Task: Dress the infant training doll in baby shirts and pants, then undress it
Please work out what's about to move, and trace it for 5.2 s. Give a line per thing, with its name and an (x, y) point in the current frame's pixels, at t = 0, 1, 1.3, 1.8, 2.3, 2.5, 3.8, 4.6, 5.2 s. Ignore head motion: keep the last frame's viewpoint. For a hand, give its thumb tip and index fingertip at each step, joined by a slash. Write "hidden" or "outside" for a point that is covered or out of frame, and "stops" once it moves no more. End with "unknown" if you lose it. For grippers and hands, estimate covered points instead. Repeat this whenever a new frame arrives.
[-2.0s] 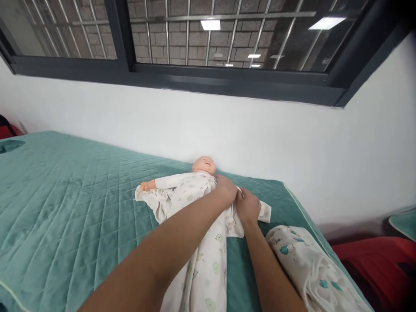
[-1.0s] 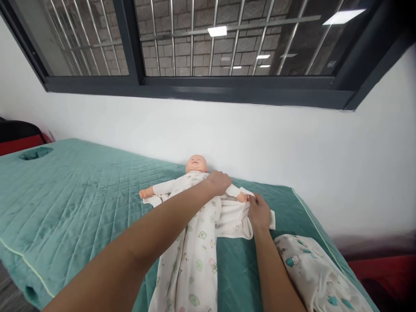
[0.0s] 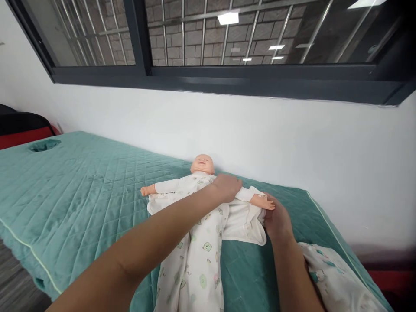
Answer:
infant training doll: (198, 185) (207, 189) stops
baby pants with green animal print: (196, 253) (172, 222) (172, 229) (171, 231) (169, 232) (168, 233) (151, 305) (165, 297) outside
left hand: (233, 193)/(237, 187) (191, 183)/(193, 175) (194, 188)/(195, 175) (194, 191)/(194, 181) (189, 192)/(194, 190) (188, 195)/(196, 190) (181, 236)/(177, 219) (191, 212)/(190, 207) (179, 252)/(177, 234)
right hand: (265, 195)/(261, 193) (213, 194)/(216, 181) (210, 196)/(218, 181) (204, 200)/(216, 181) (202, 203)/(210, 183) (204, 204)/(207, 190) (212, 218)/(207, 216) (209, 236)/(219, 225) (204, 237)/(213, 230)

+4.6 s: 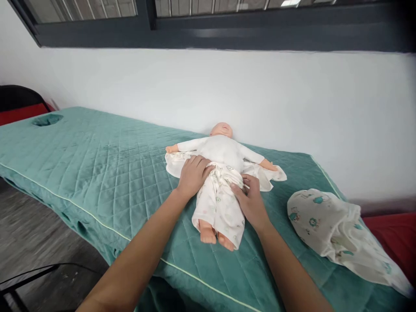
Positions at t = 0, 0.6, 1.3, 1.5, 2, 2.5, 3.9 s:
baby pants with green animal print: (220, 201) (217, 207) (215, 213) (214, 216) (215, 224) (217, 261) hidden
left hand: (214, 167)/(211, 165) (208, 195)/(203, 184) (209, 200)/(204, 191) (211, 237)/(204, 203) (209, 247)/(207, 208) (197, 270)/(213, 235) unknown
right hand: (232, 184)/(239, 176) (227, 186)/(234, 181) (225, 200)/(230, 209) (225, 196)/(231, 206) (219, 250)/(225, 237) (238, 278)/(227, 244) unknown

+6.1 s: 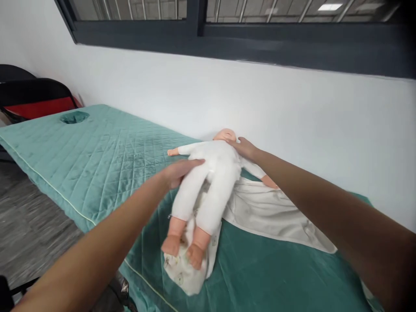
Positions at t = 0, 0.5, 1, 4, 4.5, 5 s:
infant training doll: (216, 163) (181, 154) (178, 157) stops
white baby shirt with pale print: (266, 212) (266, 212) (265, 222) hidden hidden hidden
baby pants with green animal print: (190, 263) (190, 263) (195, 277) hidden hidden hidden
baby shirt with teal print: outside outside outside outside (370, 305) (336, 286)
left hand: (207, 159)/(209, 167) (165, 154)/(165, 158) (203, 240)/(201, 233) unknown

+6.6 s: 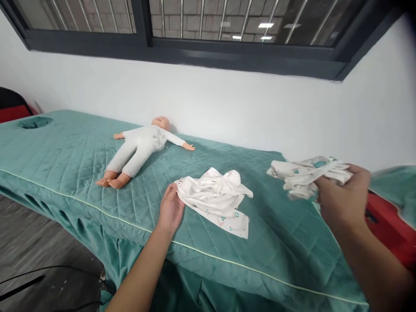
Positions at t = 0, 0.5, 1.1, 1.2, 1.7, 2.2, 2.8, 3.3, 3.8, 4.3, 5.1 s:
baby shirt with teal print: (213, 199) (216, 199) (220, 203) (223, 203) (238, 222) (227, 185) (211, 211) (213, 194) (213, 181) stops
baby pants with teal print: (307, 176) (298, 216) (305, 214) stops
left hand: (177, 183)/(179, 184) (182, 184)/(183, 183) (195, 186)/(194, 181) (206, 179)/(206, 176) (239, 144)/(254, 140) (171, 154)/(174, 150) (204, 190)/(208, 187) (202, 170)/(200, 159) (204, 162)/(200, 151) (203, 162)/(198, 157) (163, 172)/(163, 165)
right hand: (309, 173)/(337, 163) (299, 213)/(304, 200) (323, 209)/(342, 195) (316, 206)/(327, 186) (295, 145)/(263, 144) (293, 169)/(284, 168) (218, 190)/(216, 180) (219, 176)/(227, 165) (219, 166)/(226, 159) (222, 166)/(223, 160) (201, 165)/(200, 158)

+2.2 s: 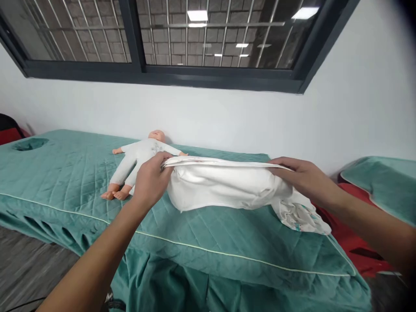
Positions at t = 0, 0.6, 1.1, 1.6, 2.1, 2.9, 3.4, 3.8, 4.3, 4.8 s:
baby shirt with teal print: (221, 184) (210, 211) (211, 197) (210, 185) (210, 186) (211, 185) (209, 185) (213, 185) (216, 186) (217, 185)
left hand: (173, 163)/(175, 159) (202, 193)/(205, 190) (199, 175)/(197, 166) (200, 168)/(196, 158) (199, 168)/(194, 164) (164, 180)/(163, 174) (165, 168)/(164, 162) (167, 176)/(165, 175) (197, 197)/(197, 197) (197, 190)/(199, 191)
right hand: (269, 166)/(264, 166) (214, 192)/(212, 183) (214, 180)/(221, 169) (213, 171)/(220, 163) (217, 171)/(216, 165) (197, 171)/(196, 165) (190, 163)/(190, 161) (196, 166)/(194, 162) (201, 163)/(199, 160) (199, 164)/(201, 162)

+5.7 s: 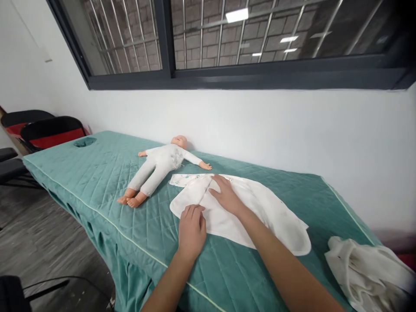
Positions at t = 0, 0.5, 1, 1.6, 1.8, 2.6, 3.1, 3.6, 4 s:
right hand: (211, 186)/(211, 175) (286, 211)/(288, 215) (288, 201)/(289, 208) (295, 195)/(302, 207) (295, 196)/(300, 200) (270, 193)/(269, 189) (228, 211)/(227, 197) (239, 202)/(241, 188) (237, 190)/(243, 180)

